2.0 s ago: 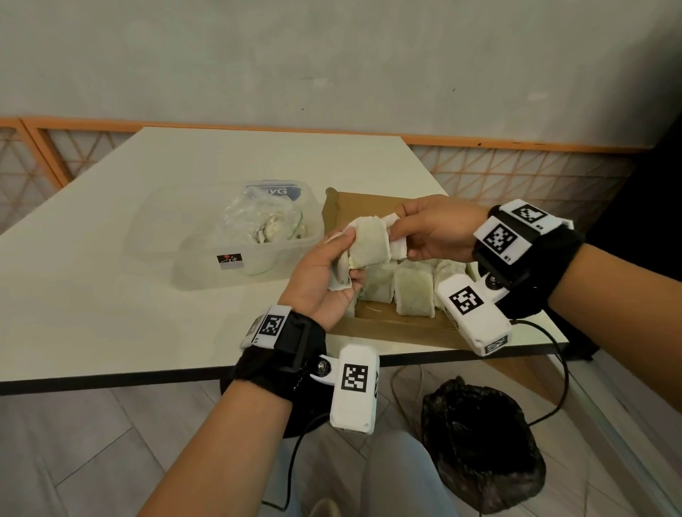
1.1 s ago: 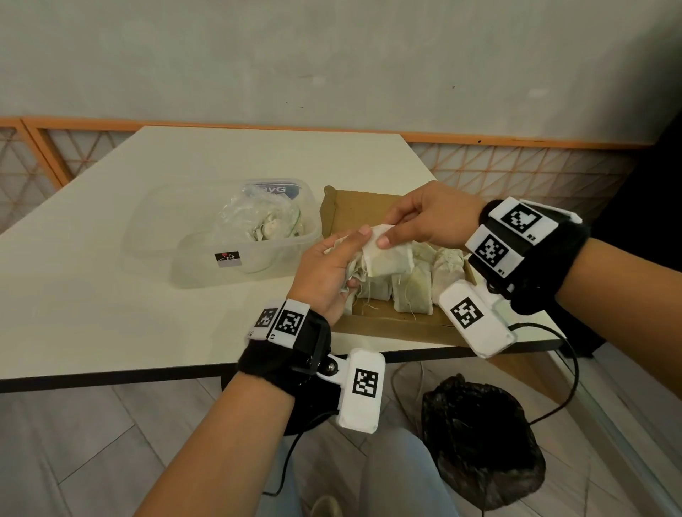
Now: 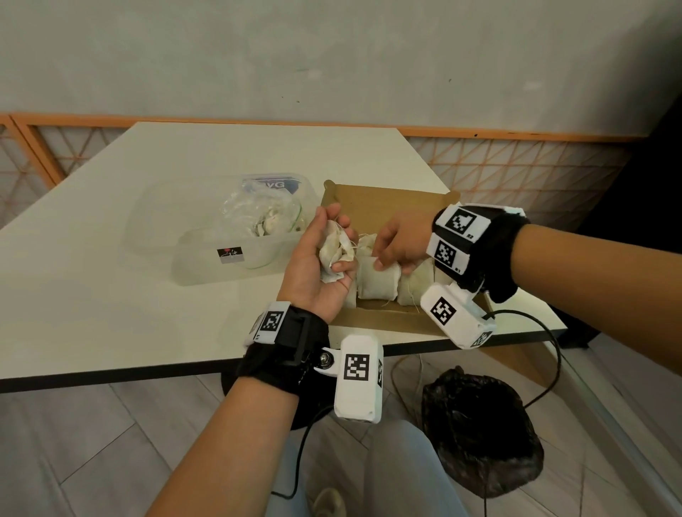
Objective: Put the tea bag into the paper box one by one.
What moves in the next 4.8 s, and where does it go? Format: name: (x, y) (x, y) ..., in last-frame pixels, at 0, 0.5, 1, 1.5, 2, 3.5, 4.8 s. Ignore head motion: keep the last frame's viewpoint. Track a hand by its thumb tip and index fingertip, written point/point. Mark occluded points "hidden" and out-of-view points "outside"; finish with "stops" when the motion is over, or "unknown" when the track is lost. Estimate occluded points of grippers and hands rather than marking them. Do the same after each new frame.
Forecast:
white tea bag: (377, 277) (373, 291) (380, 286) stops
small stack of white tea bags: (336, 250) (333, 252) (347, 244) (352, 226) (354, 233) (356, 237) (371, 231)
white tea bag: hidden hidden hidden (376, 243) (447, 240) hidden hidden
left hand: (326, 213)/(338, 209) (338, 226)/(348, 211) (345, 226)/(359, 218) (366, 226)/(372, 221) (356, 223)/(361, 220) (350, 219)/(364, 221) (360, 230)/(364, 216)
right hand: (372, 269)/(373, 264) (385, 291)/(371, 288) (354, 250)/(360, 254) (362, 217)/(364, 195) (440, 233)/(445, 224) (371, 225)/(383, 223) (375, 217)/(381, 215)

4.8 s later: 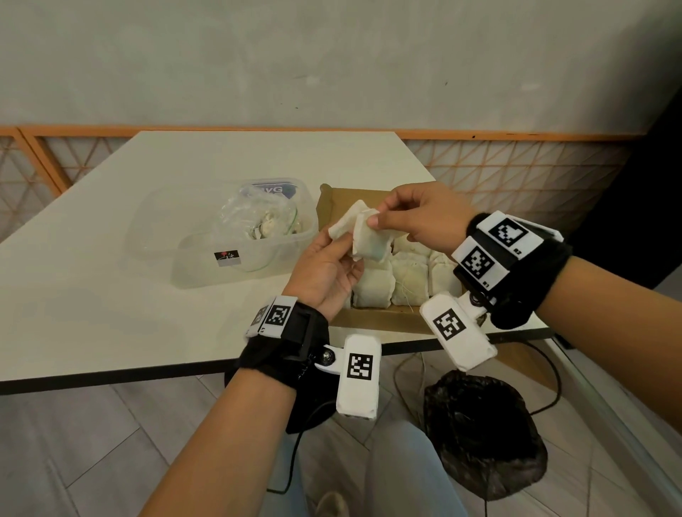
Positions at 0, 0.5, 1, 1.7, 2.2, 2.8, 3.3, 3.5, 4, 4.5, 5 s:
small stack of white tea bags: (363, 232) (363, 234) (359, 231) (383, 281) (375, 293) (376, 296) hidden hidden hidden hidden hidden
clear plastic bag of tea bags: (260, 215) (260, 215) (260, 215) (260, 215) (260, 215) (260, 215) (260, 215) (250, 221) (256, 206) (248, 205) (250, 209)
left hand: (353, 231)/(356, 218) (349, 228)/(359, 214) (339, 217)/(359, 214) (322, 264)/(320, 232) (322, 289)/(323, 247) (300, 234)/(301, 211) (235, 196)/(216, 200) (258, 203)/(242, 218) (235, 219)/(249, 217) (257, 197)/(273, 199) (249, 213)/(258, 216)
right hand: (367, 219)/(373, 217) (358, 227)/(364, 219) (353, 219)/(361, 212) (392, 272)/(398, 261) (380, 288)/(384, 277) (411, 212)/(406, 213) (272, 224)/(262, 217) (277, 232)/(271, 226) (270, 227)/(276, 198) (262, 227)/(253, 178) (261, 191)/(254, 176)

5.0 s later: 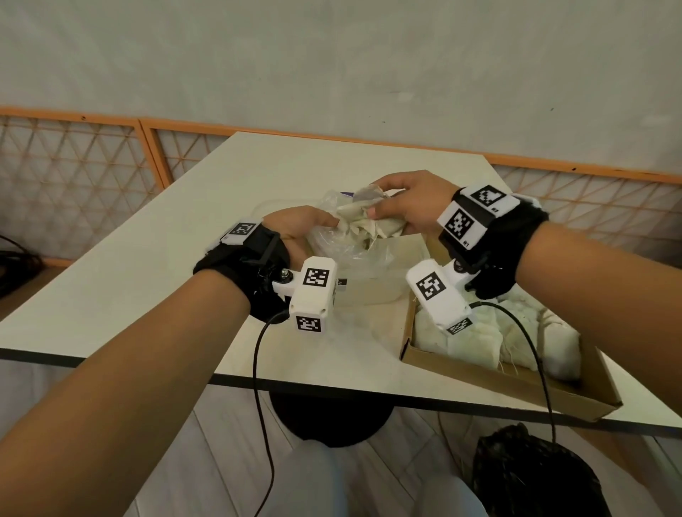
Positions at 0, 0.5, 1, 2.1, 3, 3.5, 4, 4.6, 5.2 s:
clear plastic bag of tea bags: (350, 231) (348, 235) (347, 245) (329, 248) (320, 247) stops
bunch of white tea bags: (370, 215) (363, 217) (355, 210) (348, 216) (432, 236) (496, 253) (479, 245) (460, 275) (461, 276)
white tea bag: hidden hidden hidden hidden hidden hidden (513, 223) (548, 373) (525, 352)
left hand: (346, 235)/(353, 237) (340, 215)/(354, 234) (321, 193)/(297, 186) (312, 236)/(319, 223) (422, 196)/(449, 210) (491, 233)/(506, 246) (503, 221)/(509, 226) (477, 258)/(481, 262) (474, 257)/(479, 261)
right hand: (364, 215)/(360, 199) (351, 223)/(355, 209) (339, 202)/(360, 206) (338, 218)/(343, 204) (413, 200)/(410, 200) (498, 233)/(481, 228) (502, 220)/(500, 225) (535, 367)/(549, 377) (521, 335)/(524, 331)

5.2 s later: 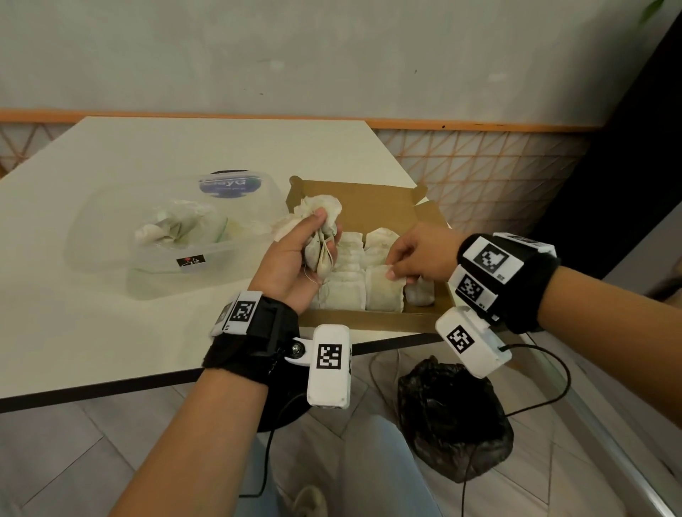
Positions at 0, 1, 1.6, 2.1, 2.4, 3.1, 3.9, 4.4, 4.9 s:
bunch of white tea bags: (315, 231) (317, 233) (334, 251) (322, 244) (300, 248) (307, 239) (322, 240) (317, 244) (313, 248)
white tea bag: hidden hidden (368, 240) (362, 246) (341, 284) (345, 293) stops
left hand: (325, 211)/(327, 213) (326, 214)/(330, 216) (362, 238)/(365, 238) (349, 226)/(345, 226) (307, 207)/(307, 199) (301, 208)/(315, 213) (329, 217)/(336, 212) (328, 218)/(335, 217) (339, 216)/(336, 210)
right hand: (383, 275)/(386, 272) (380, 277)/(370, 286) (373, 235)/(374, 234) (366, 247)/(368, 243) (350, 277)/(342, 269) (345, 262)/(355, 241) (342, 196)/(347, 196) (344, 224)/(327, 189) (351, 201)/(346, 182)

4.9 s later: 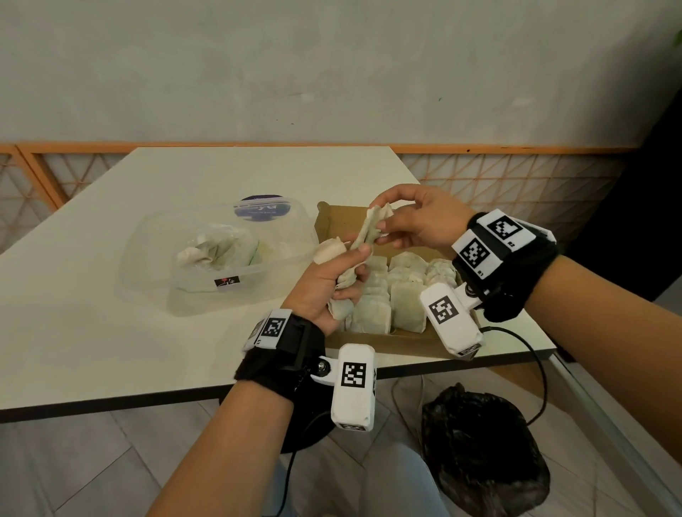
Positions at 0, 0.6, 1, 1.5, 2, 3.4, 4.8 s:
bunch of white tea bags: (340, 272) (338, 277) (338, 278) (337, 277) (338, 280) (338, 274) (351, 257)
white tea bag: (371, 226) (365, 231) (363, 231) (367, 233) (363, 234) (404, 317) (409, 310)
left hand: (365, 242)/(362, 235) (356, 235)/(356, 248) (352, 236)/(356, 246) (350, 234)/(360, 242) (364, 245)/(362, 249) (352, 237)/(357, 243) (363, 258)/(354, 237)
right hand: (377, 228)/(373, 210) (375, 210)/(370, 212) (404, 315)/(370, 297) (367, 226)/(374, 227) (357, 217)/(372, 206) (413, 328)/(395, 316) (390, 263)/(389, 255)

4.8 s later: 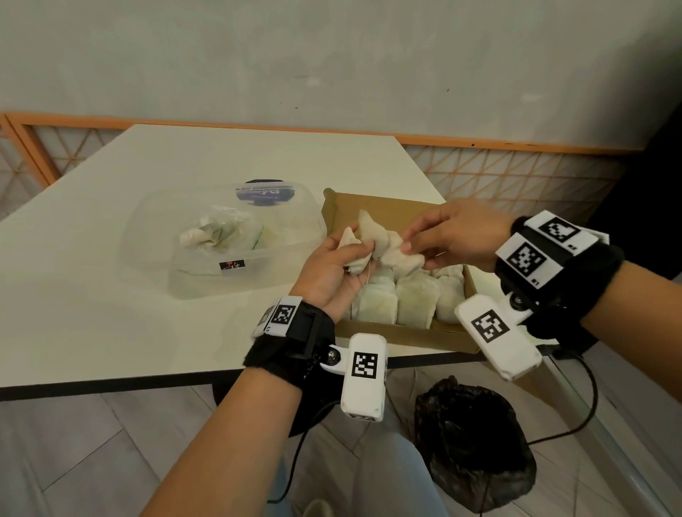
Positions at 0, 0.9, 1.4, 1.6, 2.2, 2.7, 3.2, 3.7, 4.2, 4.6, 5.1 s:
bunch of white tea bags: (360, 245) (353, 249) (354, 254) (350, 245) (363, 247) (369, 249) (370, 258) (361, 246) (344, 253) stops
white tea bag: (399, 257) (378, 236) (387, 231) (363, 272) (396, 239) (389, 233) (387, 232) (407, 230) (434, 235) (408, 225) (429, 241)
left hand: (372, 246)/(364, 224) (371, 228)/(375, 224) (350, 223)/(373, 224) (345, 215)/(374, 228) (363, 238)/(374, 227) (375, 247)/(381, 226) (378, 246)/(376, 228) (365, 242)/(370, 230) (346, 245)/(345, 217) (350, 237)/(359, 218) (355, 242)/(365, 221)
right hand: (401, 253)/(400, 244) (384, 232)/(385, 231) (383, 229)/(376, 229) (356, 269)/(351, 264) (389, 246)/(387, 236) (391, 239)/(385, 226) (387, 234)/(384, 198) (404, 224)/(402, 203) (437, 220)/(440, 199) (413, 222)/(410, 205) (437, 239)/(432, 222)

